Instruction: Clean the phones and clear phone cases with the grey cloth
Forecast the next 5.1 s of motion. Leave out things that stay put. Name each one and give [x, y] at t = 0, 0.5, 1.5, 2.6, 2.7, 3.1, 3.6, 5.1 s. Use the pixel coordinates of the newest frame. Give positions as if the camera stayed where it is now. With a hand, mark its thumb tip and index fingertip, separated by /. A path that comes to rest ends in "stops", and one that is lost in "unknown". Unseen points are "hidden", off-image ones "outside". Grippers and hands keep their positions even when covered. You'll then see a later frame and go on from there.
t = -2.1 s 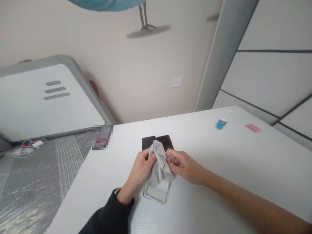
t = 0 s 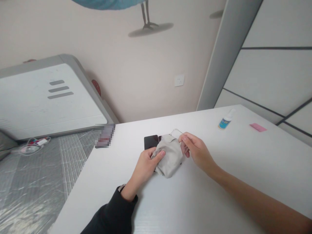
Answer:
grey cleaning cloth: [168, 155] [160, 150] [161, 150] [158, 148] [159, 146] [160, 149] [159, 153] [159, 150]
clear phone case: [174, 148] [173, 143] [177, 147] [173, 159] [172, 156] [173, 157] [172, 162] [171, 157]
left hand: [166, 151]/[163, 158] [155, 144]/[152, 153] [161, 148]/[159, 153] [155, 143]/[157, 145] [156, 143]/[158, 146] [153, 143]/[156, 142] [158, 145]/[159, 151] [156, 144]/[157, 147]
right hand: [181, 135]/[181, 145] [181, 137]/[179, 140] [179, 141]/[184, 138] [170, 151]/[173, 158] [171, 149]/[174, 157] [171, 151]/[174, 156] [171, 154]/[172, 160] [172, 151]/[172, 157]

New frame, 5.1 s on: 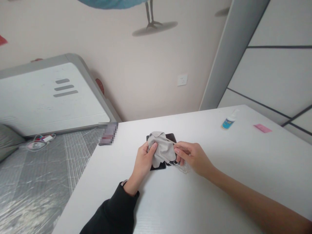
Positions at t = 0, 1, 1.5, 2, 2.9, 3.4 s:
grey cleaning cloth: [161, 148] [159, 146] [163, 146] [160, 152] [163, 152] [167, 158]
clear phone case: [174, 155] [171, 155] [174, 152] [171, 157] [171, 156] [166, 151]
left hand: [159, 142]/[159, 145] [155, 141]/[159, 143] [157, 144]/[161, 145] [158, 143]/[158, 146] [157, 142]/[159, 144] [166, 148]/[164, 151]

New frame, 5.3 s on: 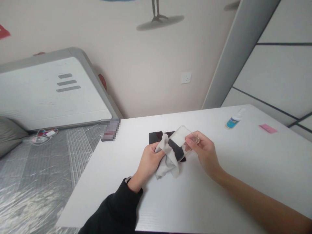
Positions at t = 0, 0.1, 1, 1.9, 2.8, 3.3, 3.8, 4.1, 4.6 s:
grey cleaning cloth: [167, 158] [166, 155] [164, 150] [166, 150] [166, 153] [167, 152] [166, 153] [165, 148] [162, 145]
clear phone case: [178, 144] [179, 143] [179, 145] [178, 146] [179, 147] [179, 146] [178, 161] [176, 151] [174, 149]
left hand: [172, 146]/[168, 155] [169, 143]/[168, 152] [164, 141]/[166, 143] [163, 141]/[164, 143] [166, 142]/[161, 152] [166, 143]/[166, 142] [163, 144]/[160, 151] [163, 141]/[161, 144] [154, 138]/[150, 133]
right hand: [186, 138]/[187, 143] [186, 137]/[187, 141] [181, 138]/[186, 145] [183, 136]/[181, 144] [183, 138]/[179, 148] [181, 141]/[180, 137] [173, 155]/[176, 160] [175, 146]/[178, 154] [176, 146]/[174, 153]

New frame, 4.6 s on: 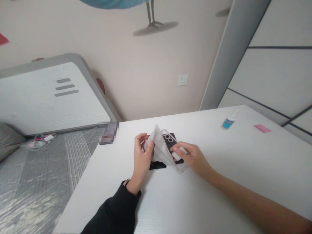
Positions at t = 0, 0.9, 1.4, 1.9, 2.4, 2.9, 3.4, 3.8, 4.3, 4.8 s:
grey cleaning cloth: [160, 148] [162, 152] [161, 153] [160, 150] [160, 153] stops
clear phone case: [172, 151] [172, 156] [171, 157] [172, 153] [171, 154] [171, 155] [172, 164] stops
left hand: [152, 141]/[148, 136] [161, 144]/[163, 146] [161, 143]/[162, 145] [164, 145]/[162, 142] [159, 141]/[162, 141] [163, 144]/[162, 141] [164, 145]/[163, 149] [164, 143]/[164, 146] stops
right hand: [173, 148]/[172, 154] [171, 151]/[175, 160] [170, 152]/[174, 160] [171, 149]/[171, 156] [171, 150]/[174, 158] [170, 151]/[173, 158] [167, 161]/[173, 165] [168, 155]/[177, 164] stops

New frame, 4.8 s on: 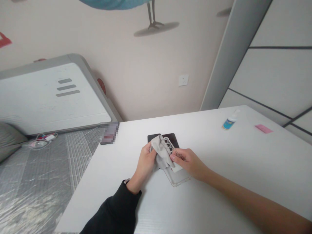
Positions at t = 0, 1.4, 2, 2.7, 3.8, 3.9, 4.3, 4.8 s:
grey cleaning cloth: [161, 153] [167, 156] [163, 152] [166, 160] [166, 161] [167, 161] [166, 157] [172, 163]
clear phone case: [174, 162] [175, 158] [174, 157] [175, 162] [174, 164] [175, 163] [174, 156] [176, 143]
left hand: [163, 143]/[164, 145] [168, 146]/[167, 148] [165, 145]/[163, 144] [165, 145]/[169, 152] [166, 150]/[167, 152] [164, 148]/[166, 152] [171, 150]/[170, 149] [177, 160]/[176, 158]
right hand: [170, 156]/[178, 163] [173, 152]/[177, 162] [171, 152]/[178, 162] [169, 157]/[177, 165] [168, 162]/[174, 171] [168, 162]/[173, 170] [171, 152]/[177, 163] [177, 142]/[178, 150]

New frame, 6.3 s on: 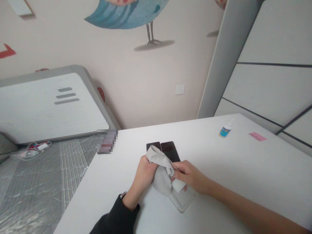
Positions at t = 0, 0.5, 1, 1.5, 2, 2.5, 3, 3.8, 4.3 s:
grey cleaning cloth: [161, 168] [161, 164] [165, 168] [166, 173] [163, 172] [166, 170] [164, 170] [167, 176] [173, 178]
clear phone case: [177, 187] [175, 174] [174, 167] [175, 173] [175, 178] [174, 165] [173, 169] [174, 171] [178, 178]
left hand: [164, 160]/[162, 163] [164, 158]/[163, 157] [168, 162]/[166, 164] [169, 165]/[167, 164] [168, 161]/[163, 162] [168, 161]/[166, 153] [164, 156]/[165, 156] [166, 160]/[164, 160] [163, 163]/[166, 160]
right hand: [167, 174]/[173, 180] [170, 163]/[177, 172] [173, 158]/[179, 168] [169, 165]/[179, 174] [168, 170]/[180, 176] [172, 158]/[177, 167] [170, 165]/[176, 173] [166, 170]/[170, 162] [172, 158]/[179, 169]

